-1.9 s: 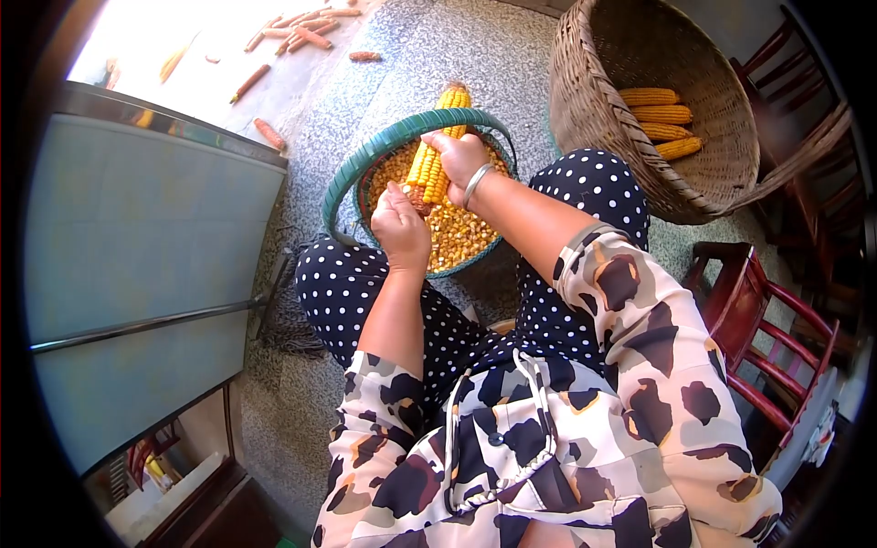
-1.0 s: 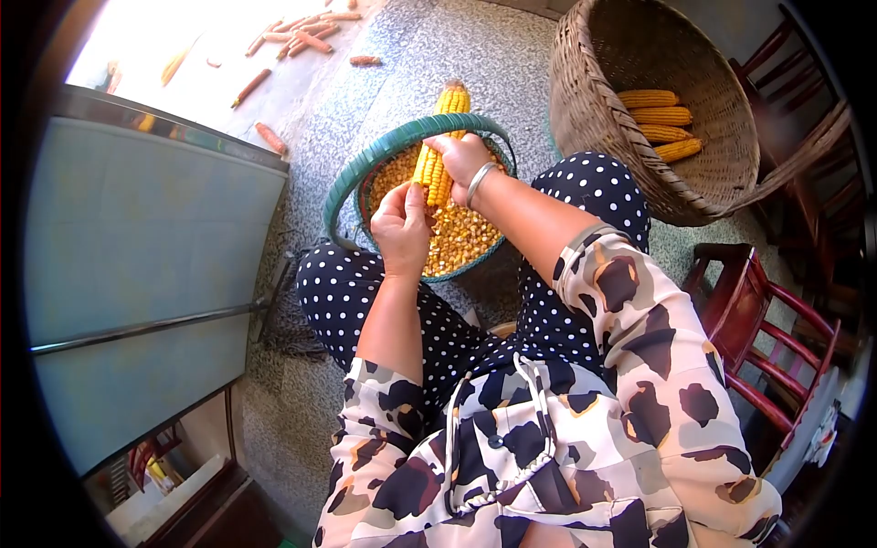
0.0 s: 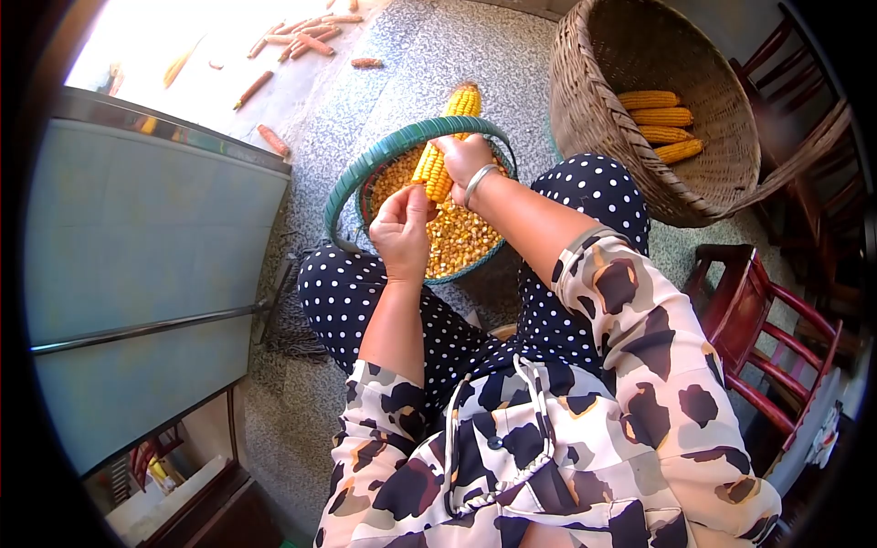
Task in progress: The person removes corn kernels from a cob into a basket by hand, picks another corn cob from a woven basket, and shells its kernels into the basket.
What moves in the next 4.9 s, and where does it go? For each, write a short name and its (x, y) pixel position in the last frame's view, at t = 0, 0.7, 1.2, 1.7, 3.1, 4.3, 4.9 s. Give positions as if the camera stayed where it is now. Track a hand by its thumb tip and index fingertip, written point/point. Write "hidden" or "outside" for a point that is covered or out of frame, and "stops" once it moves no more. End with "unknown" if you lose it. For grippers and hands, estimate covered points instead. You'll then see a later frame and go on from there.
left hand: (416, 191)/(424, 192) (410, 189)/(412, 196) (404, 189)/(406, 201) (410, 189)/(412, 197) (397, 193)/(412, 205) (414, 194)/(416, 191) (394, 194)/(413, 197)

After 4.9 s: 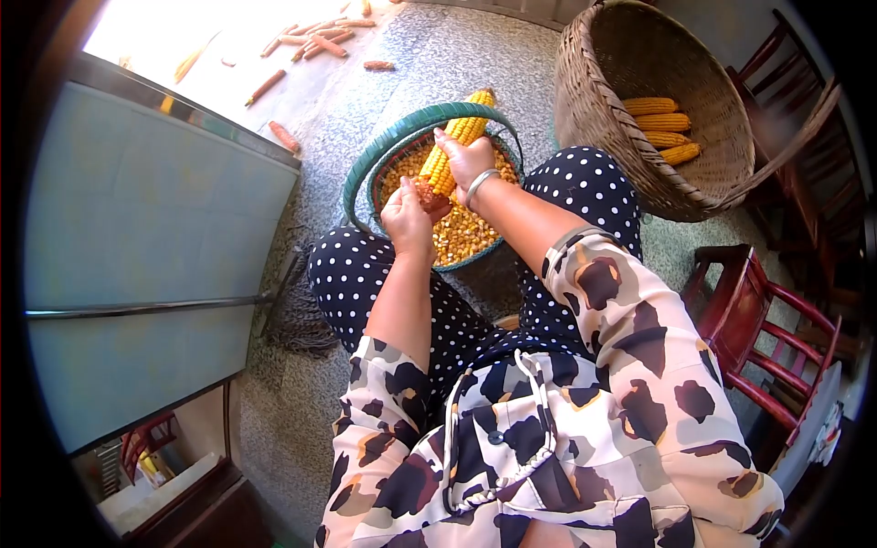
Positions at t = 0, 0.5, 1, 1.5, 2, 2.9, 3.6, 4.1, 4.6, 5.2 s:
yellow corn cob: (456, 149) (458, 148) (457, 148) (451, 147) (444, 145) (451, 148) (458, 142) (458, 140) (449, 135) (451, 131)
left hand: (409, 178)/(426, 183) (421, 175)/(430, 179) (422, 177)/(432, 181) (424, 176)/(430, 182) (429, 177)/(436, 184) (435, 178)/(444, 185) (429, 176)/(436, 179) (429, 181)/(442, 185) (440, 183)/(450, 190) (449, 174)/(462, 187)
right hand: (437, 133)/(442, 136) (438, 131)/(443, 136) (437, 136)/(443, 140) (429, 140)/(444, 139) (429, 145)/(438, 143) (431, 137)/(440, 139) (434, 139)/(447, 133) (435, 139)/(458, 125) (419, 152)/(447, 138) (418, 146)/(448, 129)

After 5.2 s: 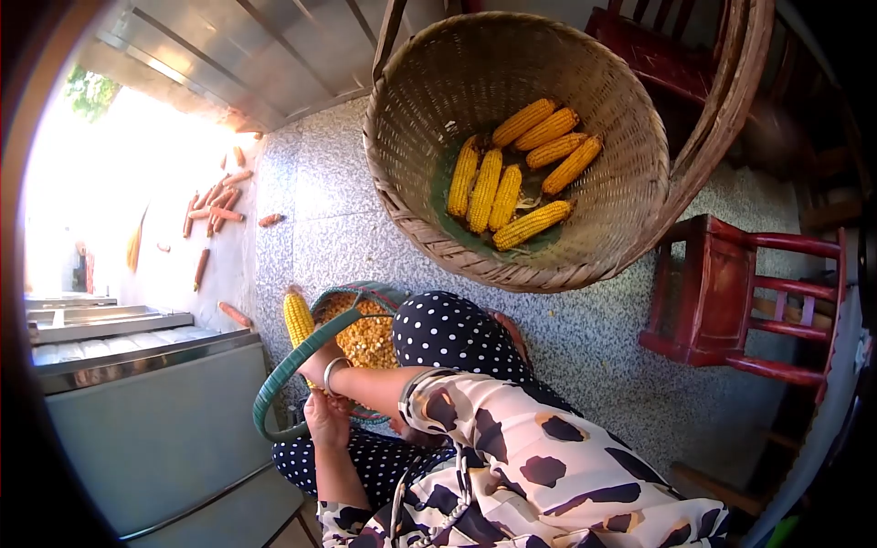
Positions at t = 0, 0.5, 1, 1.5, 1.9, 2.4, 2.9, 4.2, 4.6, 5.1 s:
yellow corn cob: (304, 341) (310, 344) (315, 352) (315, 349) (310, 345) (313, 350) (314, 348) (311, 350) (313, 351) (317, 353)
right hand: (291, 363)/(308, 329) (295, 362)/(313, 327) (303, 367)/(327, 331) (302, 361)/(320, 327) (295, 361)/(310, 333) (300, 363)/(323, 326) (298, 357)/(319, 323) (303, 361)/(321, 338) (302, 361)/(311, 347) (307, 351)/(310, 344)

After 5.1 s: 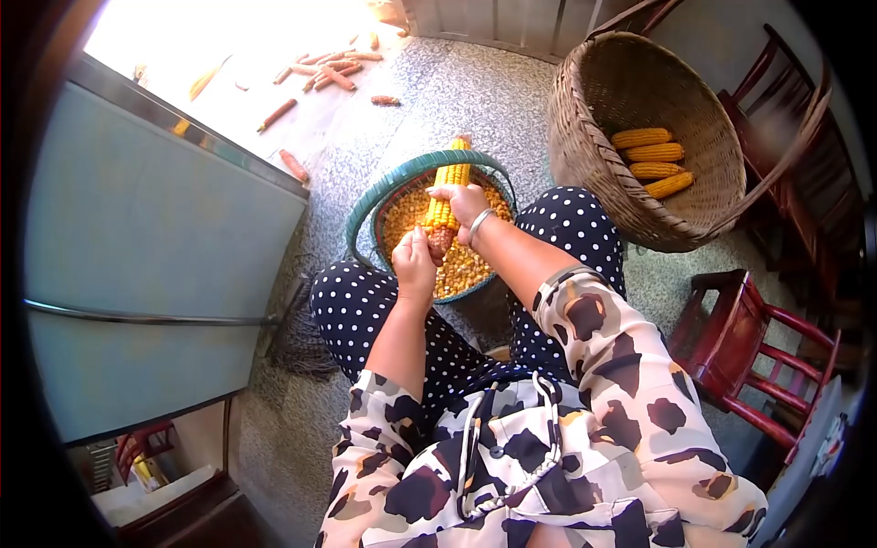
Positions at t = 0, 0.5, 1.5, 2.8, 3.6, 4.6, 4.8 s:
left hand: (418, 227)/(435, 233) (427, 227)/(431, 224) (432, 228)/(438, 229) (424, 227)/(429, 219) (428, 225)/(435, 223) (424, 223)/(424, 211) (420, 219)/(429, 215)

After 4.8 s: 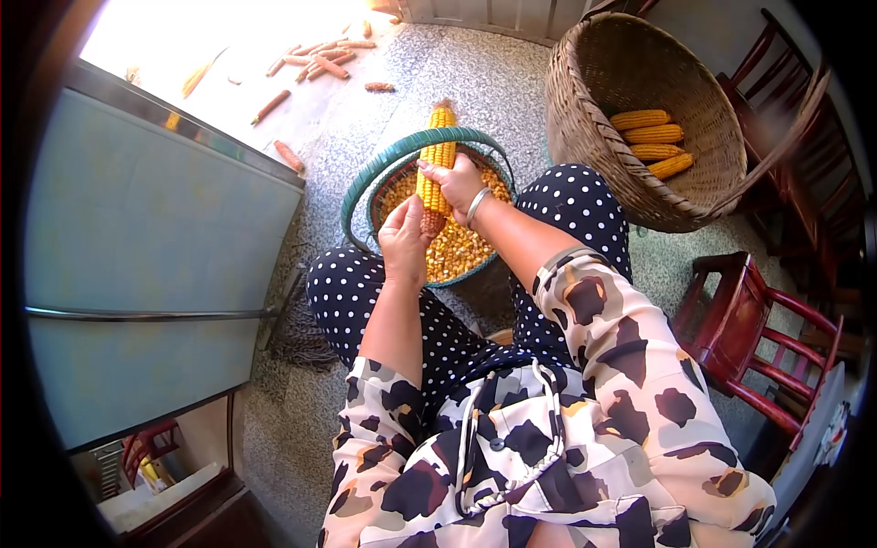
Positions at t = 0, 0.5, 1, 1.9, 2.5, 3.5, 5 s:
left hand: (415, 201)/(424, 196) (422, 204)/(429, 203) (419, 204)/(430, 203) (418, 204)/(426, 206) (420, 202)/(431, 205) stops

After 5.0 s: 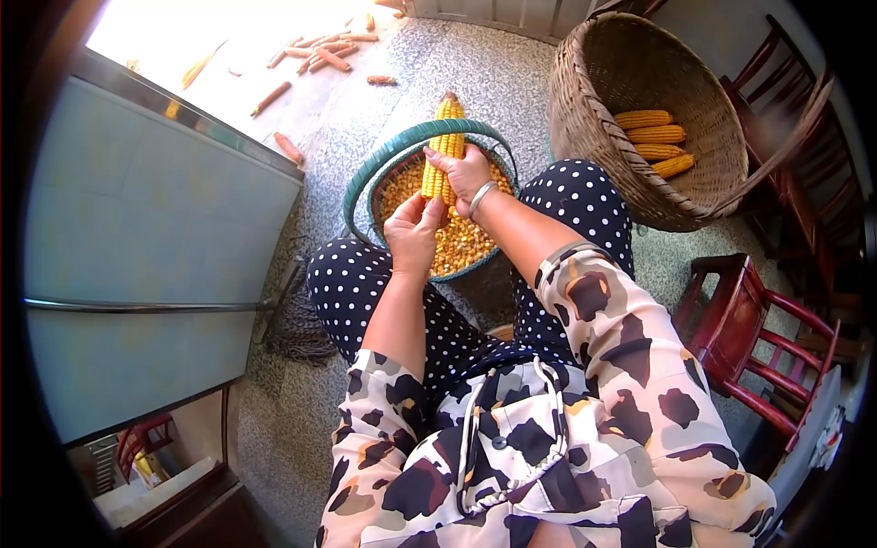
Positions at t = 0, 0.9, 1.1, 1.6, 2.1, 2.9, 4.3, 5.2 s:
left hand: (433, 197)/(438, 195) (424, 197)/(429, 196) (423, 197)/(427, 196) (422, 197)/(430, 196) (417, 198)/(424, 196) (430, 197)/(437, 201) (414, 193)/(427, 196) (426, 200)/(434, 206)

